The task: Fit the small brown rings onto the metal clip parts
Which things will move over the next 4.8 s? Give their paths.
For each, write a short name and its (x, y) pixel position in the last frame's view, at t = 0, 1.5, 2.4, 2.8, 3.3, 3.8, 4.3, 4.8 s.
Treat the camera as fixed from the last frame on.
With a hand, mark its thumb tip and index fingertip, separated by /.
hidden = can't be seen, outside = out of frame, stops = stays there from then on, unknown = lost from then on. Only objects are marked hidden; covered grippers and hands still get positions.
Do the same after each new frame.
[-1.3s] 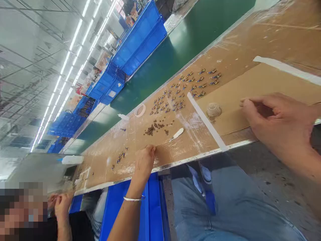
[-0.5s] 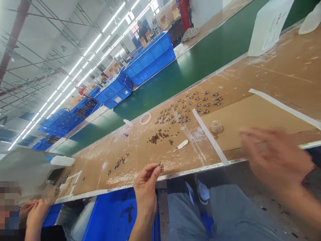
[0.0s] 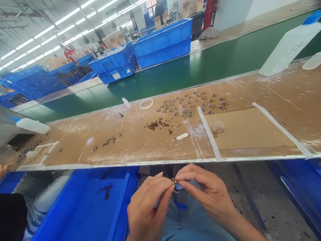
metal clip with brass end: (174, 181) (174, 189) (174, 206) (155, 167) (155, 166) (163, 177) (164, 179) (158, 135)
left hand: (169, 187)/(175, 185) (166, 196)/(175, 197) unknown
right hand: (181, 182)/(176, 182) (177, 189)/(174, 191) (182, 206)/(171, 206) (186, 161)/(179, 162) (168, 168)/(163, 168) (169, 177)/(164, 177) (172, 177)/(167, 180) (186, 153)/(181, 149)

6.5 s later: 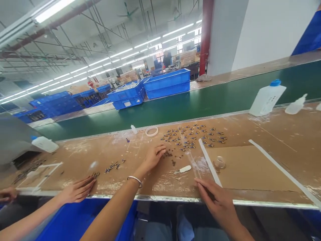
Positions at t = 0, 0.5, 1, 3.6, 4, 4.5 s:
metal clip with brass end: hidden hidden hidden (130, 199) (151, 224) (153, 229)
left hand: (165, 149)/(168, 148) (172, 156)/(174, 150) (172, 160)/(175, 154) (126, 198)/(126, 195) (151, 233)/(152, 229) outside/(154, 239)
right hand: (200, 186)/(195, 180) (199, 191)/(195, 183) (197, 192)/(196, 183) unknown

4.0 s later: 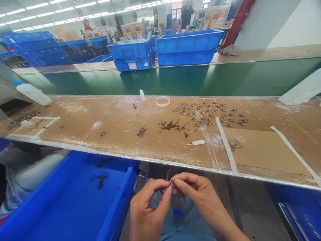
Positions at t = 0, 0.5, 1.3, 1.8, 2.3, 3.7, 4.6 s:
metal clip with brass end: (170, 183) (174, 187) (172, 191) (174, 193) (108, 166) (82, 162) (81, 159)
left hand: (169, 189)/(170, 186) (173, 198)/(178, 195) (172, 194)/(168, 188) (173, 195)/(169, 188) (108, 168)/(109, 165) (82, 163)/(82, 162) (82, 159)/(81, 159)
right hand: (174, 179)/(171, 184) (178, 184)/(175, 190) (177, 192)/(173, 194) (178, 194)/(174, 197) (113, 166)/(110, 172) (84, 160)/(80, 163) (86, 158)/(81, 160)

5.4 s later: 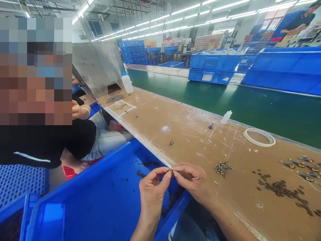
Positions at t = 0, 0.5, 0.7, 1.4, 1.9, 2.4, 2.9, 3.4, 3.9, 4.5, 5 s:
metal clip with brass end: (170, 170) (174, 168) (172, 169) (173, 170) (171, 172) (172, 173) (172, 173) (171, 171) (201, 183) hidden hidden
small brown ring: (171, 169) (177, 162) (178, 159) hidden hidden hidden (181, 155) stops
left hand: (171, 172)/(170, 169) (174, 169)/(171, 167) (173, 169)/(171, 167) (173, 170)/(171, 170) (171, 171)/(169, 170) (173, 173)/(170, 172) (173, 173)/(169, 172) (171, 171)/(169, 170) (204, 185)/(196, 181) unknown
right hand: (174, 172)/(170, 174) (178, 163)/(173, 165) (181, 158)/(175, 164) (186, 156)/(182, 156) (183, 155)/(184, 159) (184, 155)/(181, 157) (181, 151)/(185, 155) (187, 156)/(183, 160) (263, 231)/(253, 218) unknown

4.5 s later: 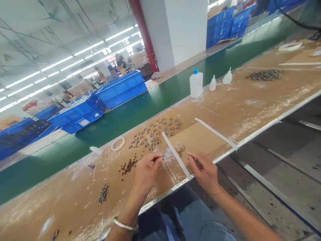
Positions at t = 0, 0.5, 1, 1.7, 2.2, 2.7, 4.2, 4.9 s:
metal clip with brass end: (162, 157) (181, 141) (181, 141) (121, 196) outside (68, 240) (71, 236) (72, 232)
left hand: (161, 158)/(163, 158) (178, 140)/(180, 142) (179, 139)/(181, 142) (118, 195)/(119, 196) outside outside (72, 234)/(73, 240) (72, 233)/(74, 236)
right hand: (190, 159)/(185, 155) (194, 156)/(189, 154) (195, 156)/(190, 153) (184, 169)/(181, 166) outside outside outside outside

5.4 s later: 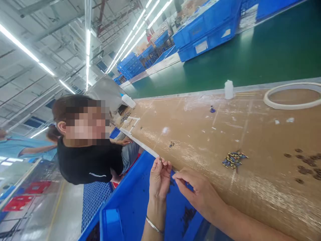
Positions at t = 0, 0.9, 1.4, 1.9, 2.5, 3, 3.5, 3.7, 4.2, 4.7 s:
metal clip with brass end: (161, 159) (145, 150) stops
left hand: (161, 158)/(160, 159) (145, 150)/(144, 149) (145, 150)/(143, 151) stops
right hand: (178, 178)/(173, 182) (146, 137)/(143, 147) (142, 140)/(139, 151) (143, 135)/(139, 144) (147, 143)/(142, 150) (144, 145)/(139, 153) (144, 146)/(141, 152) (145, 146)/(142, 153) (146, 140)/(141, 149) (138, 139)/(133, 143)

